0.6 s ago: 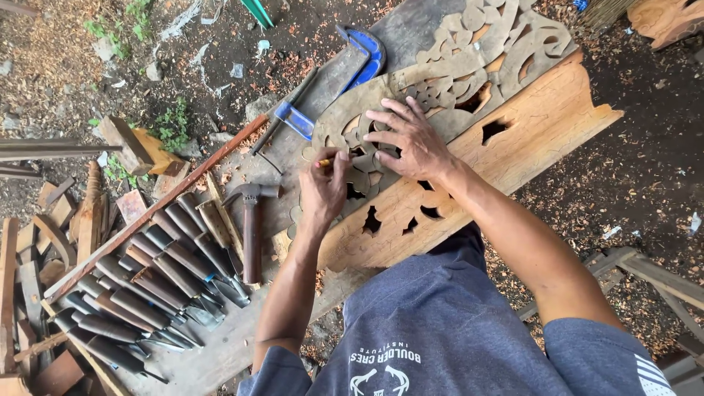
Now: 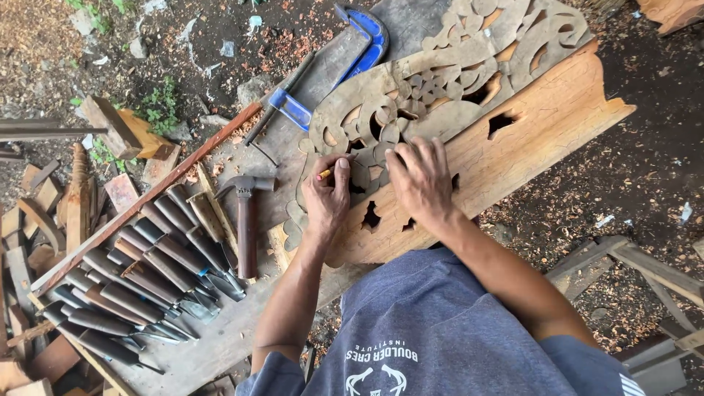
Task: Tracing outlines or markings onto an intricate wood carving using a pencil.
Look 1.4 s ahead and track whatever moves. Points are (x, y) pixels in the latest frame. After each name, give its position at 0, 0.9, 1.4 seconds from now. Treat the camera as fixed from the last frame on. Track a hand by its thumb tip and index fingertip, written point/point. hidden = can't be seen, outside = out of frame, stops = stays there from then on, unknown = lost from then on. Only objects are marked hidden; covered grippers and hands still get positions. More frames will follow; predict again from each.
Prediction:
short yellow pencil: (326, 174) (356, 169) (325, 168)
left hand: (343, 159)/(346, 157) (375, 158)/(371, 154) (346, 159)/(344, 161)
right hand: (392, 169)/(390, 157) (386, 191)/(390, 164) (384, 191)/(390, 164)

